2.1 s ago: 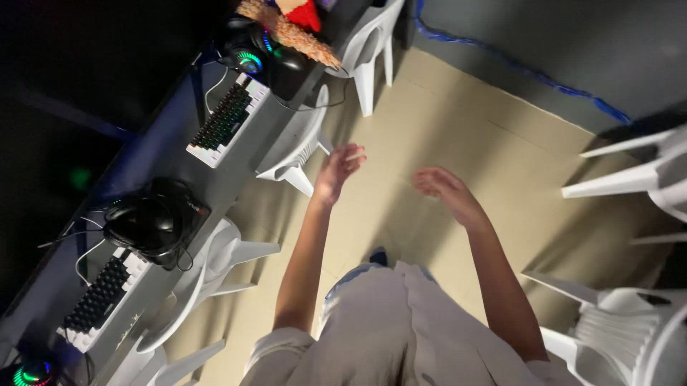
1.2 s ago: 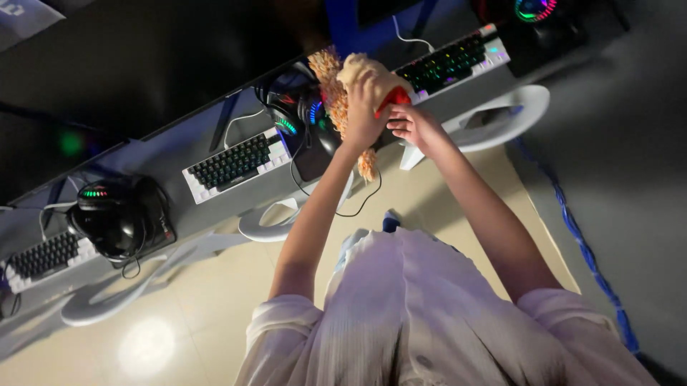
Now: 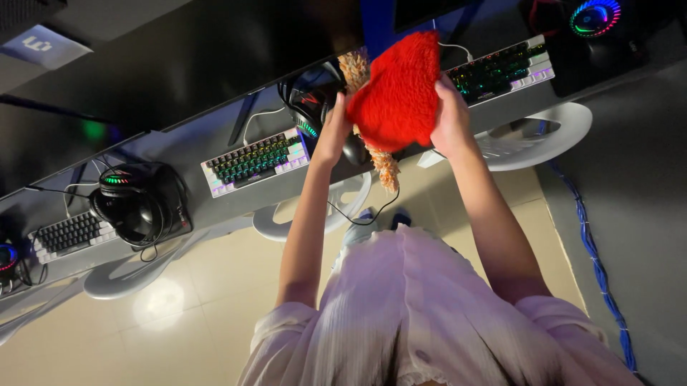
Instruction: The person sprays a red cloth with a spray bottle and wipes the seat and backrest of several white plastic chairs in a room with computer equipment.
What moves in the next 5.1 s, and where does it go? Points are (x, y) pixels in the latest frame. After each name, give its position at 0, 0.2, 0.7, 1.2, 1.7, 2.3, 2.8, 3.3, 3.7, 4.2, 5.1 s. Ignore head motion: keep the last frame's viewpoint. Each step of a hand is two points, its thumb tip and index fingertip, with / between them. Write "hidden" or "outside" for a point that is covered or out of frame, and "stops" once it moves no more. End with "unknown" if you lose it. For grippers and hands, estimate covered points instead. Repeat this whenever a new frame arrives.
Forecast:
red cloth: (397, 94) (389, 118) (386, 162) (372, 167) (368, 165) (446, 276) (493, 385) outside outside outside (569, 343)
clear spray bottle with black trigger: hidden hidden (398, 108) (405, 107) (432, 133) (486, 266) outside outside outside outside outside
left hand: (338, 98)/(352, 94) (366, 122)/(362, 100) (380, 157)/(371, 131) (359, 161)/(359, 153) (351, 174)/(357, 164) (463, 269)/(480, 247) (515, 368)/(530, 355) outside outside outside/(550, 365) (601, 348)/(594, 334)
right hand: (440, 84)/(428, 63) (432, 101)/(419, 89) (405, 154)/(400, 138) (417, 109)/(434, 88) (456, 125)/(462, 117) (528, 241)/(511, 232) (515, 376)/(585, 356) outside outside outside outside

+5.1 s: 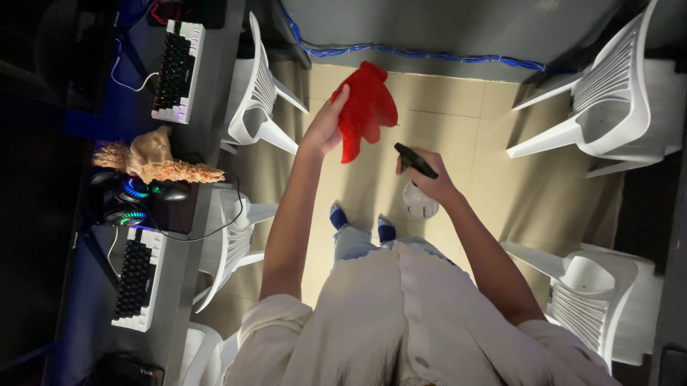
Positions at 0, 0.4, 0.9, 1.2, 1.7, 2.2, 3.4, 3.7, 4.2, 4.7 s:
red cloth: (364, 107) (354, 102) (350, 119) (349, 116) (347, 108) (336, 127) (345, 116) (341, 118) (307, 116) (247, 163)
clear spray bottle with black trigger: (419, 187) (420, 191) (413, 185) (416, 188) (408, 188) (391, 180) (409, 179) (413, 181) (386, 183) (301, 179)
left hand: (343, 86)/(358, 85) (328, 72)/(344, 76) (336, 75)/(349, 80) (329, 72)/(341, 77) (320, 78)/(331, 71) (335, 115)/(327, 92) (328, 121)/(318, 108) (325, 105)/(312, 105) (279, 106)/(295, 95) (214, 171)/(231, 152)
right hand: (409, 172)/(402, 169) (411, 173)/(405, 172) (411, 167)/(399, 156) (410, 167)/(404, 163) (399, 168)/(391, 163) (380, 159)/(380, 157) (401, 160)/(393, 158) (402, 161)/(397, 161) (380, 166)/(371, 160) (298, 174)/(297, 172)

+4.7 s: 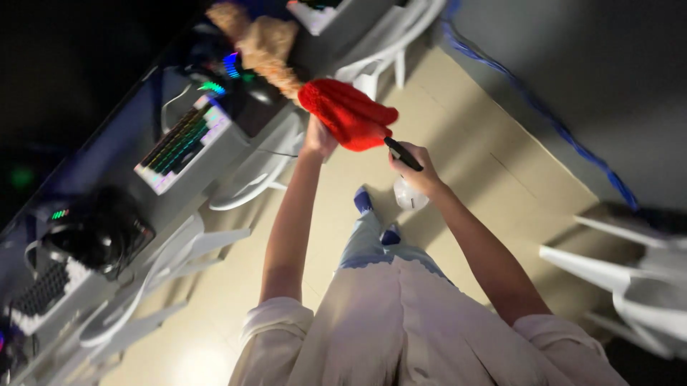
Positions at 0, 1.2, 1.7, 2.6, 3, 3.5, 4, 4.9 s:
red cloth: (347, 114) (326, 93) (381, 75) (476, 61) (478, 37) (467, 9) (495, 13) (463, 1)
clear spray bottle with black trigger: (408, 180) (310, 38) (286, 40) stops
white plastic chair: (386, 48) (386, 48) (386, 48) (405, 51) (408, 71) (419, 73) (421, 68) (441, 75)
left hand: (315, 101)/(340, 94) (326, 89)/(325, 81) (379, 66)/(374, 64) (454, 85)/(440, 81) (481, 76)/(474, 52) (440, 37)/(435, 19) (418, 16)/outside (392, 23)/(386, 23)
right hand: (392, 162)/(391, 160) (304, 55)/(314, 1) (392, 64)/(389, 53) (481, 48)/(477, 47) (476, 45)/(483, 40) (475, 23)/(478, 8) (497, 15)/(507, 10) (458, 1)/outside

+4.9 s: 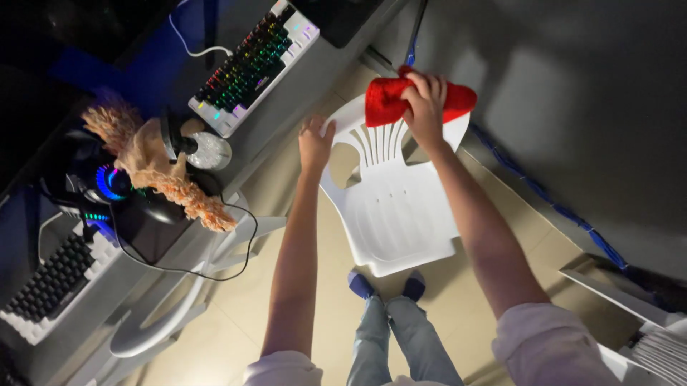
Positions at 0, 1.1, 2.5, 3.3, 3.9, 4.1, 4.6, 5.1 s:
red cloth: (413, 101) (336, 127) (310, 164) (315, 164) (340, 199) (326, 176) (325, 143) (381, 111)
white plastic chair: (395, 182) (387, 183) (382, 225) (386, 220) (396, 210) (395, 202) stops
left hand: (332, 122)/(326, 120) (274, 135)/(302, 123) (269, 193)/(279, 158) (284, 206)/(289, 173) (305, 199)/(309, 168) (301, 189)/(310, 165) (318, 172)/(313, 160) (358, 132)/(342, 120)
right hand: (407, 100)/(403, 99) (319, 148)/(323, 121) (296, 183)/(301, 172) (310, 186)/(308, 164) (329, 197)/(327, 185) (321, 175)/(319, 163) (326, 149)/(325, 139) (373, 100)/(378, 85)

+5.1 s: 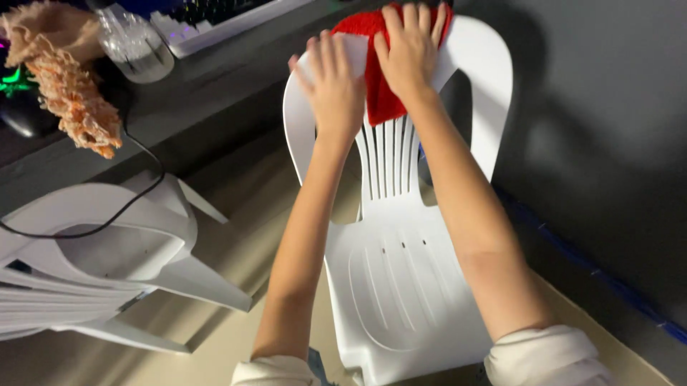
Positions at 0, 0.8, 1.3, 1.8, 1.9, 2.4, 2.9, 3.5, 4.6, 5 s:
red cloth: (389, 56) (453, 59) (484, 131) (482, 128) (473, 165) (429, 165) (395, 145) (430, 72) (398, 105) (387, 216)
white plastic chair: (403, 209) (410, 204) (410, 203) (407, 211) (405, 212) (415, 215) (422, 208) (418, 197) (406, 202) (410, 215)
left hand: (356, 80)/(334, 33) (431, 78)/(427, 11) (436, 81)/(430, 12) (433, 78)/(431, 9) (431, 77)/(428, 13) (367, 160)/(369, 149) (350, 158)/(371, 144) (370, 150)/(374, 147) (335, 158)/(356, 152) (348, 169)/(358, 160)
right hand: (378, 32)/(386, 8) (441, 54)/(449, 13) (471, 158)/(470, 131) (467, 139)/(476, 117) (463, 169)/(466, 157) (419, 178)/(418, 151) (379, 166)/(375, 137) (413, 87)/(413, 50) (364, 119)/(374, 87) (379, 229)/(372, 202)

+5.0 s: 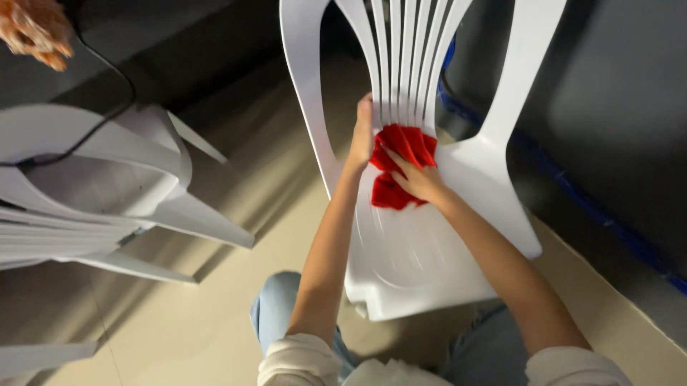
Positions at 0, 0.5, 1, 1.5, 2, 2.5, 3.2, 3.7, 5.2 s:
red cloth: (403, 161) (392, 166) (386, 243) (370, 202) (489, 186) (423, 252) (450, 194) (454, 191) (478, 66)
white plastic chair: (429, 161) (427, 178) (425, 192) (429, 203) (423, 201) (429, 195) (436, 194) (433, 185) (616, 47)
left hand: (363, 105)/(374, 95) (347, 198)/(327, 181) (327, 203)/(313, 178) (329, 208)/(320, 186) (417, 265)/(410, 232) (413, 257)/(405, 229) (433, 264)/(430, 248) (391, 247)/(364, 219) (420, 66)/(398, 56)
right hand: (393, 174)/(387, 145) (371, 173)/(377, 145) (379, 251)/(373, 224) (361, 226)/(356, 199) (470, 199)/(476, 176) (414, 278)/(406, 252) (437, 208)/(433, 183) (440, 202)/(437, 178) (494, 43)/(484, 29)

